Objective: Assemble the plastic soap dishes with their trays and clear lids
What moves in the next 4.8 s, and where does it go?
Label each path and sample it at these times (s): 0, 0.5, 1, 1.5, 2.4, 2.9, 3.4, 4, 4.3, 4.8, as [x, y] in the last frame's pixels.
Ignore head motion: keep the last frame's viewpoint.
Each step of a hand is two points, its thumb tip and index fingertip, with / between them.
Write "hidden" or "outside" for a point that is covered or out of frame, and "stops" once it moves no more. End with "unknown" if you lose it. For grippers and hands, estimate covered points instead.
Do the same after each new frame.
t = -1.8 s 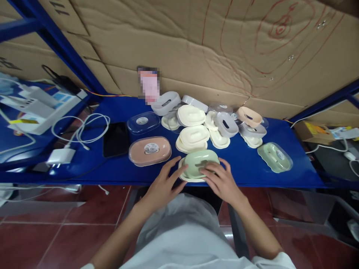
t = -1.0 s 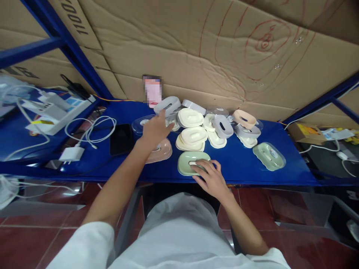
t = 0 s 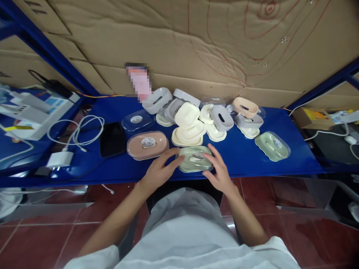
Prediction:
green slotted soap dish: [195, 159] [192, 157] [193, 158] [194, 156] [192, 156] [192, 156] [200, 161] [229, 165] [283, 151] [279, 130]
clear lid with sticker: [196, 158] [192, 156] [193, 157] [195, 155] [193, 155] [192, 156] [200, 160] [230, 163] [284, 150] [280, 129]
green soap dish with clear lid: [273, 146] [273, 146] [273, 146] [273, 146] [273, 146] [273, 146] [283, 141] [275, 112] stops
pink soap dish with clear lid: [148, 145] [148, 145] [148, 145] [148, 145] [148, 145] [148, 145] [148, 145] [148, 145] [148, 148] [177, 160]
left hand: [178, 162]/[186, 159] [185, 170]/[185, 163] [185, 172]/[183, 167] [185, 168]/[188, 154] [185, 168]/[184, 154] [185, 168]/[184, 155] [190, 172]/[190, 161] [178, 166]/[181, 153] [146, 167]/[146, 153] [166, 174]/[172, 167]
right hand: [201, 171]/[202, 152] [198, 170]/[195, 155] [196, 173]/[191, 160] [199, 169]/[197, 155] [198, 170]/[193, 156] [197, 172]/[194, 158] [281, 146]/[289, 140] [229, 177]/[232, 160] [274, 155]/[293, 147] [274, 132]/[295, 126]

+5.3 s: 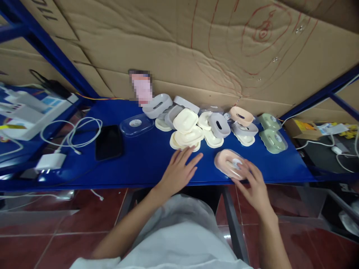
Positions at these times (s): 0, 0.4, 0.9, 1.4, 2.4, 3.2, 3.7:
pink soap dish with clear lid: [231, 164] [275, 163] stops
cream oval tray: [186, 120] [186, 127] [187, 170] [187, 177] hidden hidden hidden
grey slotted soap dish: [219, 125] [219, 125] [221, 124] [187, 165] [182, 164] stops
clear lid with sticker: hidden hidden hidden [225, 117] [208, 121] [179, 163] [178, 162]
cream oval tray: [188, 136] [182, 143] [186, 137] stops
left hand: [195, 166]/[203, 154] [176, 162]/[180, 156] [176, 184]/[181, 184] [173, 179]/[180, 171] [171, 176]/[174, 171] [174, 177]/[175, 163] [173, 177]/[174, 160]
right hand: [235, 178]/[237, 164] [271, 172]/[285, 163] [216, 134]/[219, 127] [200, 181]/[192, 173] [207, 123]/[208, 113] [181, 178]/[176, 163] [191, 174]/[175, 167]

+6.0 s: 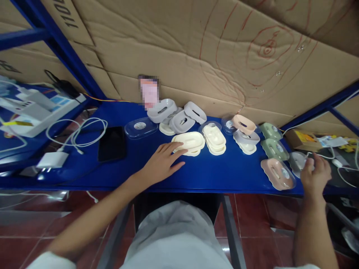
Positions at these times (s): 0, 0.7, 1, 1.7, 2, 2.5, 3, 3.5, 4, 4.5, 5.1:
cream oval tray: [190, 140] [193, 143] [200, 159] [181, 169] [187, 152] [186, 156] hidden hidden hidden hidden hidden
grey slotted soap dish: [182, 123] [182, 123] [182, 123] [183, 122] [189, 131] [190, 150] [191, 154] [193, 150] [193, 149] [192, 148] [190, 151]
clear lid with sticker: [210, 128] [210, 128] [210, 128] [210, 128] [210, 128] [210, 128] [211, 126] [212, 138] [211, 137] [205, 140] [191, 151]
small cream tray: [214, 135] [213, 128] [210, 126] [211, 128] [211, 128] [211, 128] [206, 125] [209, 131] [206, 128] stops
left hand: [183, 161]/[186, 152] [189, 158]/[191, 156] [192, 175]/[191, 172] [177, 130]/[181, 131] [178, 138]/[182, 134] [185, 163]/[184, 159] [186, 170]/[187, 162] [188, 164]/[194, 152] [187, 163]/[195, 148] [187, 164]/[193, 141] [182, 168]/[184, 150]
right hand: [307, 156]/[303, 152] [211, 142]/[206, 138] [213, 142]/[207, 140] [188, 188]/[181, 173] [190, 167]/[188, 153] [197, 167]/[193, 154] [210, 141]/[209, 129] [209, 145]/[209, 134] [209, 148]/[207, 135] [208, 149]/[207, 138] [196, 168]/[188, 155]

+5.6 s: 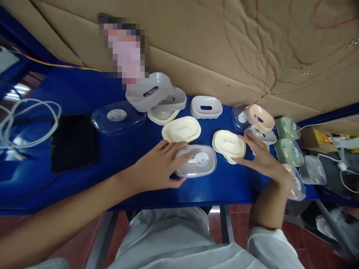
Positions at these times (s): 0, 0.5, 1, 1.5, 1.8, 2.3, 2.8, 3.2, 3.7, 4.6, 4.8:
cream oval tray: [181, 130] [181, 130] [181, 130] [179, 132] [180, 134] [179, 146] [168, 136] stops
grey slotted soap dish: [195, 161] [203, 170] [307, 127] [300, 126] [304, 126] stops
clear lid with sticker: [197, 160] [205, 169] [310, 125] [303, 124] [306, 126] stops
small cream tray: [229, 143] [217, 135] [215, 136] [215, 136] [215, 136] [213, 137] [194, 158] [196, 158] [198, 164] hidden hidden
small cream tray: [231, 158] [231, 158] [231, 158] [231, 158] [231, 158] [231, 158] [222, 138] [239, 146] stops
small lilac slotted soap dish: [206, 107] [206, 107] [206, 107] [206, 107] [206, 107] [206, 107] [206, 107] [206, 107] [201, 151] stops
small clear lid with sticker: [242, 117] [242, 117] [242, 117] [242, 117] [242, 117] [242, 117] [242, 117] [242, 117] [242, 117] [245, 115] [224, 131]
left hand: [183, 174]/[191, 155] [184, 182]/[201, 164] [189, 169]/[204, 151] [181, 150]/[188, 142] [178, 149]/[185, 146] [177, 159]/[183, 158] [190, 176]/[189, 165] [188, 172]/[193, 164] [189, 164]/[196, 156] [187, 163]/[194, 159] [187, 157]/[197, 145]
right hand: [234, 157]/[239, 134] [221, 175]/[226, 140] [290, 138]/[322, 122] [289, 132]/[316, 122] [264, 127]/[264, 120] [211, 151]/[209, 143] [209, 148]/[203, 136] [214, 124]/[210, 112] [207, 168]/[203, 163] [240, 121]/[249, 110] [228, 141]/[229, 126]

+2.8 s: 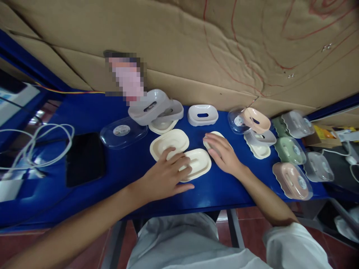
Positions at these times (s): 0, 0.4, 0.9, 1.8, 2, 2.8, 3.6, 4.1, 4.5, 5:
cream oval tray: [169, 144] [169, 144] [169, 144] [169, 144] [169, 144] [169, 144] [171, 151] [179, 163] [180, 164] [158, 149]
small cream tray: [217, 143] [235, 149] [235, 149] [235, 149] [235, 149] [235, 149] [235, 146] [206, 142] [207, 142] hidden
small lilac slotted soap dish: [203, 114] [202, 115] [200, 157] [200, 158] [201, 156] [196, 154] [199, 120] stops
small clear lid with sticker: [238, 120] [238, 120] [238, 120] [240, 118] [221, 136] [197, 152] [200, 118] stops
small lilac slotted soap dish: [260, 137] [260, 137] [260, 137] [260, 137] [260, 137] [260, 137] [260, 137] [260, 137] [249, 136] [202, 145]
left hand: [191, 182]/[190, 171] [190, 178]/[194, 170] [190, 170]/[196, 162] [188, 169]/[194, 165] [188, 164]/[195, 152] [185, 160]/[191, 149] [182, 164]/[187, 161] [189, 177]/[195, 175] [190, 180]/[196, 166] [187, 170]/[197, 158]
right hand: [207, 153]/[201, 142] [211, 130]/[206, 119] [208, 172]/[203, 168] [236, 125]/[244, 114] [225, 145]/[224, 131] [197, 168]/[199, 143] [227, 143]/[231, 141] [226, 148]/[214, 143] [247, 142]/[247, 136] [206, 161]/[196, 156]

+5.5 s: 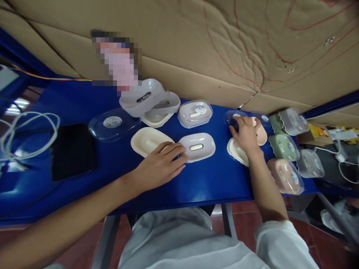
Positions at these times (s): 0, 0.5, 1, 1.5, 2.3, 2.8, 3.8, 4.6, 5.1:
cream oval tray: [151, 142] [151, 142] [151, 142] [149, 141] [174, 145] [190, 157] hidden hidden hidden
small lilac slotted soap dish: [196, 147] [194, 146] [194, 143] [217, 132] [230, 114] stops
small clear lid with sticker: [235, 118] [221, 129] [194, 141] [217, 130] [232, 111] stops
peach slotted soap dish: [259, 132] [259, 132] [259, 132] [259, 132] [217, 134] [193, 144] [196, 153] [194, 156] [195, 151]
clear lid with sticker: [263, 120] [263, 120] [263, 120] [263, 120] [263, 120] [263, 120] [260, 120] [250, 143] [196, 152]
left hand: [182, 164]/[186, 161] [179, 157]/[180, 157] [178, 154]/[185, 142] [178, 151]/[175, 149] [169, 163]/[181, 154] [179, 159]/[190, 151] [182, 168]/[187, 165] [182, 169]/[186, 167] [182, 166]/[194, 157]
right hand: [233, 125]/[235, 118] [224, 138]/[222, 126] [201, 157]/[188, 153] [224, 142]/[215, 137] [217, 152]/[211, 144] [206, 161]/[199, 156] [245, 124]/[245, 116] [241, 143]/[253, 127] [201, 169]/[190, 159]

